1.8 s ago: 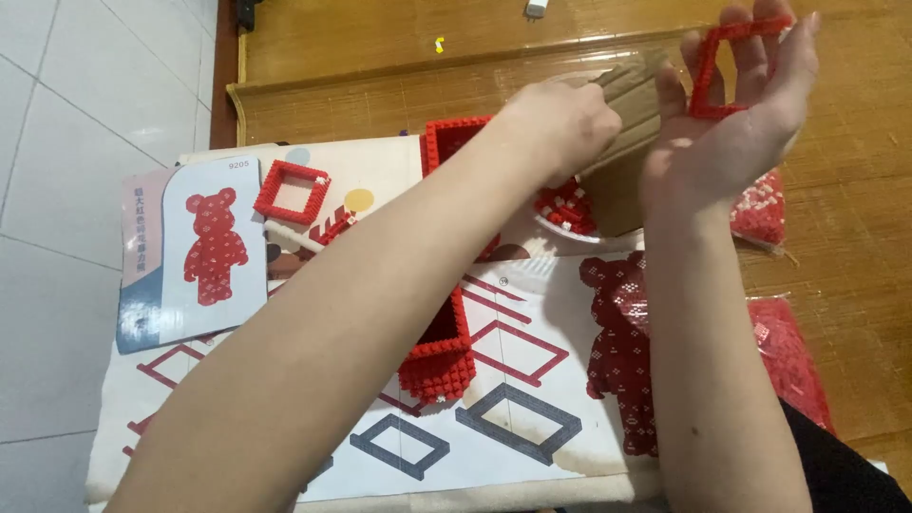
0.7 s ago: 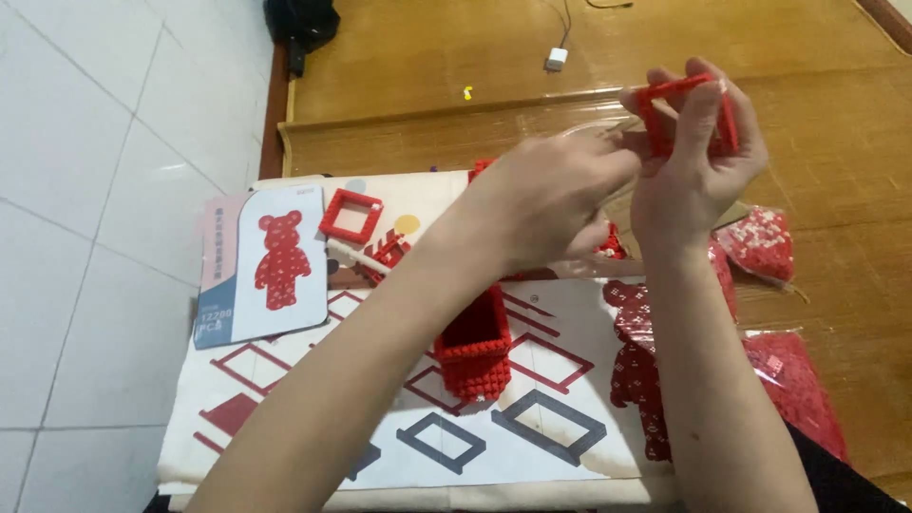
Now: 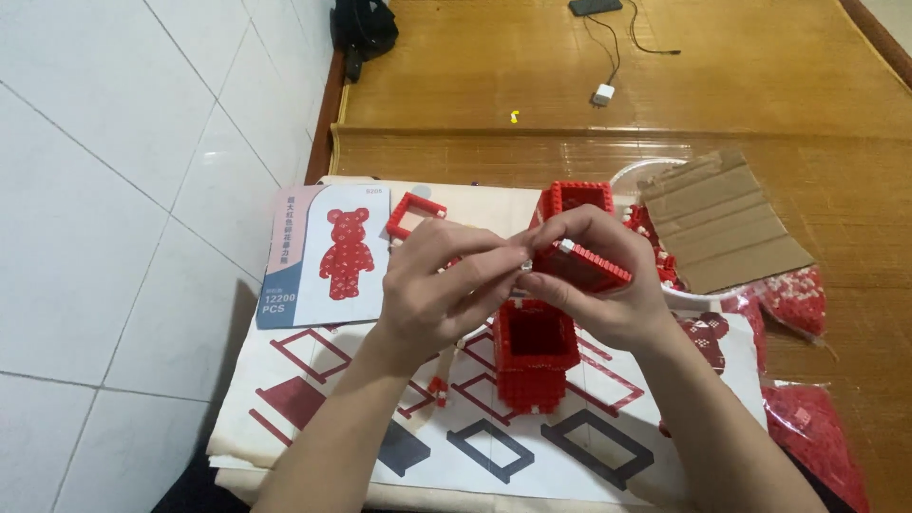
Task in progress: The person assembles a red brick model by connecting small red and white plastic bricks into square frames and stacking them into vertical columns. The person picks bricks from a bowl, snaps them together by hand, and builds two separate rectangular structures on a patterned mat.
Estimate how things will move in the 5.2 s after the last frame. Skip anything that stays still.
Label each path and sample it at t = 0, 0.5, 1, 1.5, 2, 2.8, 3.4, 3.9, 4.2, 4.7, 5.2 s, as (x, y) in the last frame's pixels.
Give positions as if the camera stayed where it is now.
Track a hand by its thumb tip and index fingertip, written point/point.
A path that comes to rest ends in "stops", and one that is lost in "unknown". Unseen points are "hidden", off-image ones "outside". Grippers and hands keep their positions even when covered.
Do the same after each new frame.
red square brick frame with white corner: (581, 265) (596, 270) (588, 269) (602, 264) (600, 264) (798, 201) (844, 177) (785, 132) (761, 133) (750, 134) (763, 138)
brown cardboard piece: (721, 221) (721, 221) (721, 221) (721, 221) (721, 221) (715, 213) (766, 162) (719, 153) (712, 168) (704, 174) (718, 174)
tiny white brick: (526, 265) (536, 284) (531, 279) (532, 280) hidden hidden hidden hidden hidden hidden hidden
left hand: (522, 268)/(525, 257) (533, 290)/(539, 280) (526, 289)/(534, 278) (532, 283)/(538, 278) (533, 283)/(538, 274) (665, 218)/(657, 221) (655, 227)/(634, 239) (615, 255)/(635, 235) (649, 213)/(641, 220) (699, 238)/(693, 244) (680, 225)/(664, 235)
right hand: (522, 278)/(533, 241) (545, 279)/(543, 258) (540, 279)/(541, 255) (544, 282)/(546, 255) (542, 281)/(547, 256) (745, 235)/(774, 200) (820, 184)/(835, 150) (760, 136)/(752, 107) (747, 145)/(733, 122) (728, 158)/(715, 127) (722, 170)/(724, 119)

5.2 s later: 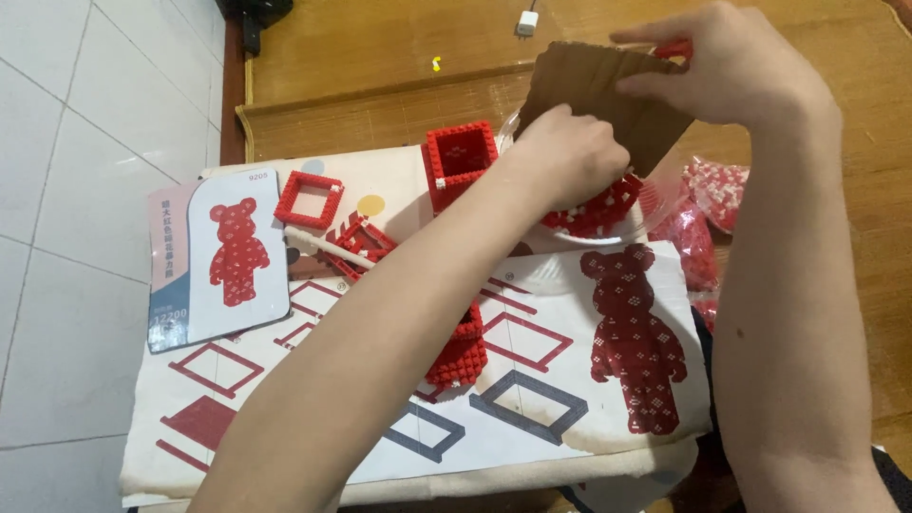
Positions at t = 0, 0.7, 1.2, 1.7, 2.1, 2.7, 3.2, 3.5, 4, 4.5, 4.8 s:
red square brick frame with white corner: (674, 50) (775, 54) (755, 57) (730, 70) (727, 71) (725, 76) (689, 87) (663, 89) (675, 89) (715, 82) (637, 131)
brown cardboard piece: (610, 103) (589, 95) stops
left hand: (601, 166)/(588, 179) (560, 164)/(604, 181) (622, 160)/(603, 185) (632, 166)/(627, 178) (629, 164)/(631, 184) (599, 193)/(610, 193) (579, 210)/(590, 207) (603, 194)/(598, 199) (619, 181)/(602, 193) (558, 172)/(607, 185) (531, 281)/(531, 266)
right hand: (635, 95)/(631, 34) outside (862, 5)/outside (830, 28)/outside (828, 32)/outside (838, 42)/(744, 1) (792, 48)/(691, 4) (752, 46)/(665, 16) (776, 50)/(680, 13) (839, 54)/(720, 12) (772, 89)/(617, 72)

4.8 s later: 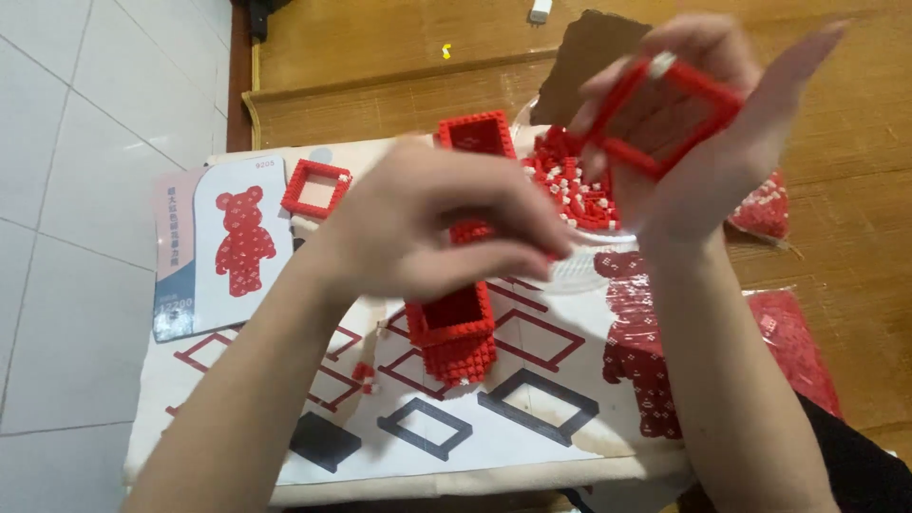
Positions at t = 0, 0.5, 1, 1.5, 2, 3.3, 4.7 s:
red square brick frame with white corner: (665, 117) (492, 240) (481, 216) (495, 217) (499, 235) (509, 210) (486, 224)
tiny red brick: (550, 259) (418, 215) hidden hidden hidden (406, 219) (409, 226)
left hand: (548, 275)/(550, 259) (415, 245)/(401, 237) (407, 257)/(388, 223) (427, 256)/(405, 217) (421, 255)/(399, 224) (402, 245)/(383, 228) (420, 249)/(378, 216)
right hand: (821, 70)/(645, 55) (458, 271)/(454, 226) (447, 263)/(462, 216) (490, 207)/(497, 177) (466, 249)/(500, 186) (468, 255)/(491, 211) (504, 236)/(534, 192)

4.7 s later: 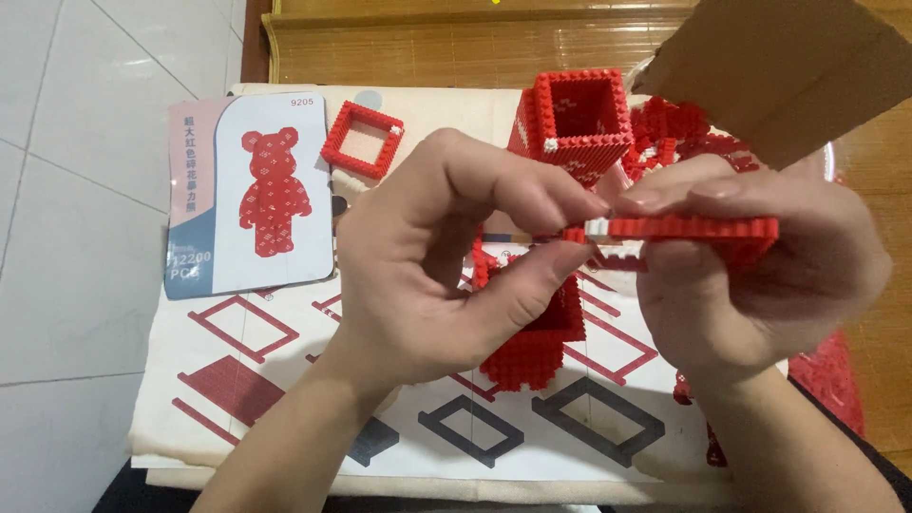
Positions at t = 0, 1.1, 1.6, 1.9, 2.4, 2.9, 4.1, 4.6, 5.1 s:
red square brick frame with white corner: (673, 239) (549, 229) (529, 285) (527, 289) (523, 288) (525, 286) (525, 270) (634, 248) (635, 261)
shorter red brick column with white flowers: (527, 325) (527, 325) (527, 325) (527, 325) (527, 325) (527, 325) (522, 304) (588, 323) (645, 326)
left hand: (572, 264)/(537, 218) (500, 291)/(536, 164) (483, 346)/(527, 222) (480, 356)/(527, 223) (483, 305)/(516, 223) (484, 303)/(500, 231) (485, 290)/(486, 227) (536, 491)/(660, 244) (609, 260)/(622, 308)
right hand: (670, 251)/(727, 198) (574, 278)/(604, 191) (593, 341)/(546, 231) (577, 336)/(564, 252) (559, 321)/(555, 268) (555, 332)/(523, 299) (573, 316)/(537, 298) (676, 315)/(667, 292) (673, 334)/(676, 314)

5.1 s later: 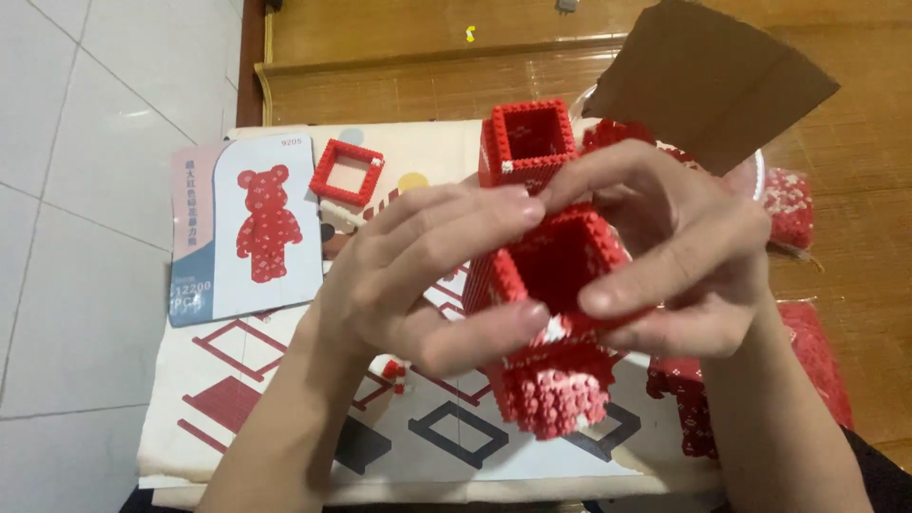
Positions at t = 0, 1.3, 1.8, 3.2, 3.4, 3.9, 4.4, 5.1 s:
red square brick frame with white corner: (563, 271) (589, 202) (544, 186) (576, 193) (568, 185) (501, 211) (494, 198) (519, 329)
shorter red brick column with white flowers: (556, 321) (568, 292) (542, 271) (571, 280) (566, 267) (516, 246) (514, 238) (523, 327)
left hand: (552, 272)/(550, 310) (578, 340)/(543, 225) (565, 302)/(536, 228) (566, 376)/(525, 206) (572, 326)/(519, 219) (514, 278)/(508, 237) (484, 241)/(492, 225) (339, 194)/(338, 184)
right hand: (598, 331)/(589, 312) (598, 248)/(546, 138) (596, 426)/(546, 202) (520, 349)/(613, 201) (579, 414)/(602, 170) (514, 306)/(541, 127) (513, 289)/(525, 119) (544, 379)/(471, 290)

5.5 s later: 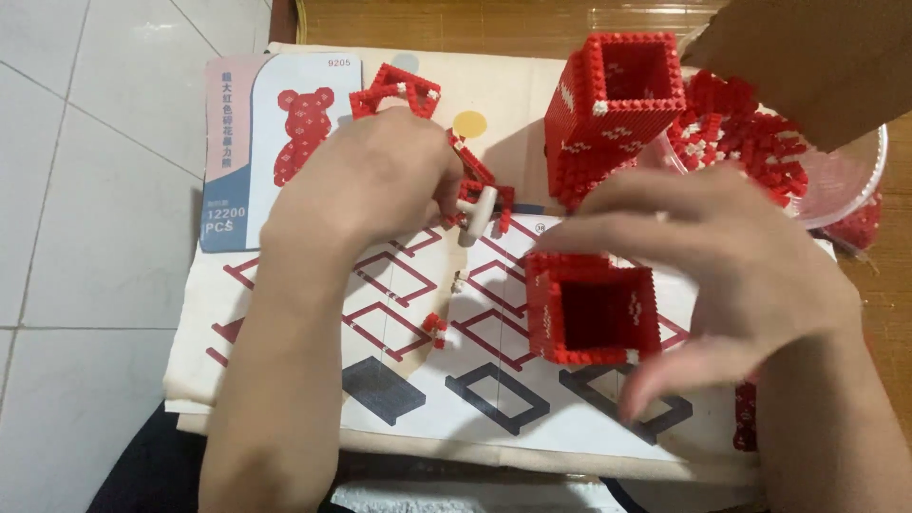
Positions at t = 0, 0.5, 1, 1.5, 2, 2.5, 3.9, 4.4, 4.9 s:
small white mallet: (470, 209) (422, 177) hidden hidden hidden hidden (425, 180) (430, 176) (442, 179)
left hand: (419, 217)/(438, 204) (376, 186)/(391, 151) (451, 189)/(469, 186) (462, 189)/(465, 186) (465, 191)/(463, 189) (467, 195)/(465, 188) (369, 212)/(378, 205) (366, 218)/(374, 212) (876, 131)/(878, 119)
right hand: (619, 433)/(554, 251) (840, 38)/(843, 26) (748, 164)/(724, 137) (756, 164)/(718, 147) (778, 141)/(759, 111) (699, 141)/(680, 115) (781, 132)/(763, 85) (741, 266)/(759, 215) (800, 281)/(795, 239)

